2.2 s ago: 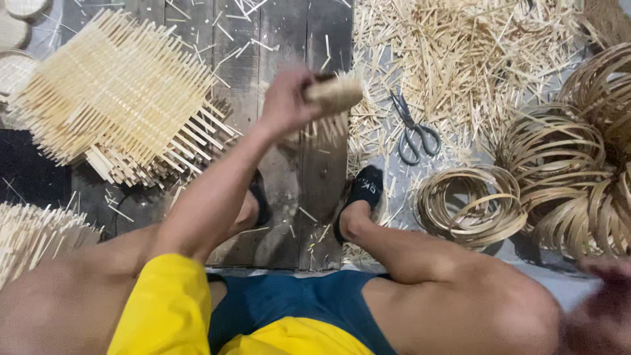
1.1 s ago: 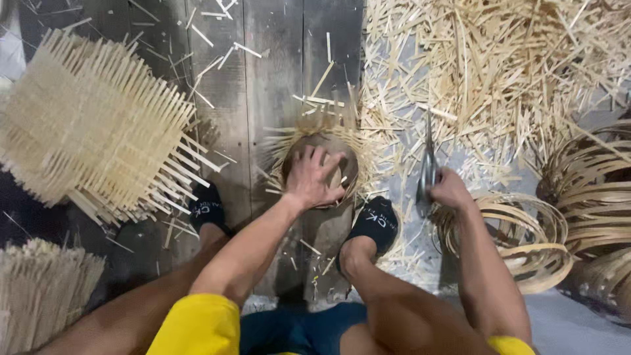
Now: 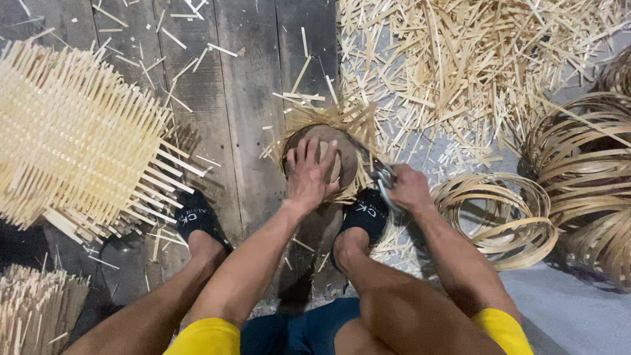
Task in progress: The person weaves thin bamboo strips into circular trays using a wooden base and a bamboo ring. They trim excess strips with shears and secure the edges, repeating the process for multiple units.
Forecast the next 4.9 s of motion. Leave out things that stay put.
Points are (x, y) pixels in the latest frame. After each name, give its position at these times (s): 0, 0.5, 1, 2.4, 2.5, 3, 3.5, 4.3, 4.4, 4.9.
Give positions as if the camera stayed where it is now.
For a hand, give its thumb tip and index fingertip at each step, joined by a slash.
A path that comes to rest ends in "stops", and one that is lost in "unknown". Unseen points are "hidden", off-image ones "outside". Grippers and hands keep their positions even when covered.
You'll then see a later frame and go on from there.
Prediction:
large metal shears: (378, 169) (381, 166) (404, 148) (409, 144) (403, 148) (399, 167) (367, 143) (356, 139) (362, 141) (366, 144)
round wooden mold with knob: (320, 159) (321, 162) (327, 172) (328, 175) (327, 172) (316, 160) (314, 157) (315, 157) (313, 160) (309, 155)
round woven bamboo tray: (321, 156) (321, 160) (328, 170) (328, 175) (327, 172) (316, 160) (314, 156) (315, 154) (313, 156) (309, 154)
left hand: (337, 186)/(335, 142) (334, 193)/(340, 147) (338, 166)/(313, 119) (326, 148)/(306, 110) (343, 189)/(310, 151) (327, 186)/(327, 147) (328, 180)/(316, 137) (327, 180)/(318, 129) (319, 184)/(324, 134) (333, 180)/(310, 124)
right hand: (386, 181)/(391, 177) (379, 171)/(393, 175) (394, 164)/(415, 152) (377, 146)/(392, 138) (399, 170)/(426, 159) (391, 188)/(410, 185) (384, 155)/(394, 149) (374, 154)/(386, 137) (382, 151)/(392, 139) (384, 153)/(392, 147)

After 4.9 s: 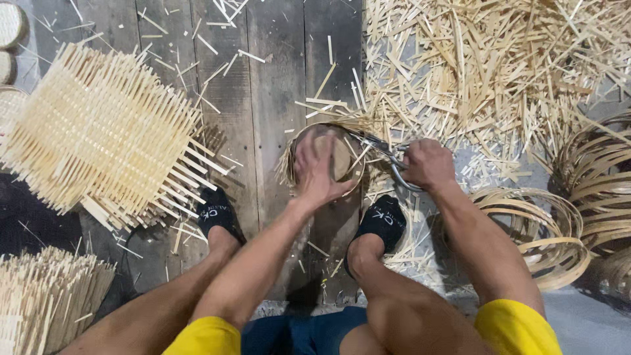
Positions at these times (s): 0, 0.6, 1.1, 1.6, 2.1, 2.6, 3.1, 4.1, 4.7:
large metal shears: (386, 152) (378, 151) (377, 149) (373, 148) (372, 149) (374, 149) (371, 146) (415, 136) (432, 139)
round wooden mold with knob: (328, 160) (328, 163) (328, 166) (327, 167) (325, 167) (327, 165) (327, 168) (328, 171) (333, 177)
round woven bamboo tray: (328, 159) (328, 162) (328, 164) (327, 164) (325, 165) (327, 164) (327, 167) (328, 169) (334, 176)
left hand: (350, 186)/(331, 129) (335, 192)/(346, 145) (340, 198)/(350, 145) (348, 189)/(342, 141) (336, 200)/(349, 152) (337, 196)/(345, 148) (321, 201)/(355, 165) (346, 197)/(350, 146) (358, 151)/(348, 139)
right hand: (404, 161)/(413, 156) (381, 162)/(408, 151) (386, 167)/(407, 150) (389, 165)/(406, 154) (384, 162)/(400, 150) (389, 160)/(404, 156) (386, 161)/(403, 154) (422, 160)/(434, 162) (360, 161)/(365, 163)

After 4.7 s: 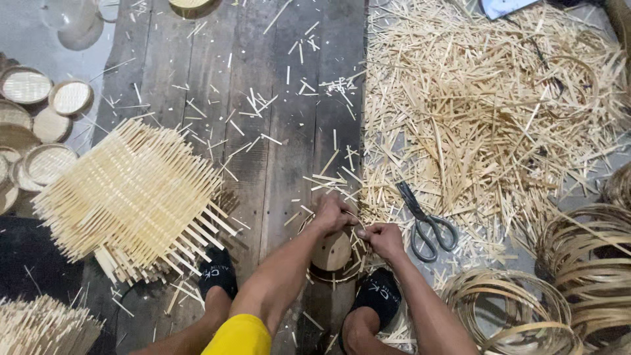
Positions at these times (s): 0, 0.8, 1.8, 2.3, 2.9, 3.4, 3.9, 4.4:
round wooden mold with knob: (331, 247) (331, 244) (327, 242) (313, 239) (309, 219) (339, 238) (335, 229) (330, 226)
round woven bamboo tray: (332, 246) (331, 243) (327, 242) (313, 238) (309, 213) (357, 229) (340, 215) (332, 216)
left hand: (356, 223)/(347, 212) (311, 215)/(305, 213) (315, 256)/(316, 252) (308, 261)/(314, 263) (269, 227)/(261, 220) (340, 231)/(344, 223) (323, 218)/(318, 209) (317, 204)/(316, 208)
right hand: (357, 233)/(362, 236) (360, 247)/(361, 250) (355, 258)/(356, 261) (336, 265)/(334, 266) (335, 251)/(346, 235) (314, 245)/(356, 231) (312, 238)/(351, 232) (312, 228)/(352, 229)

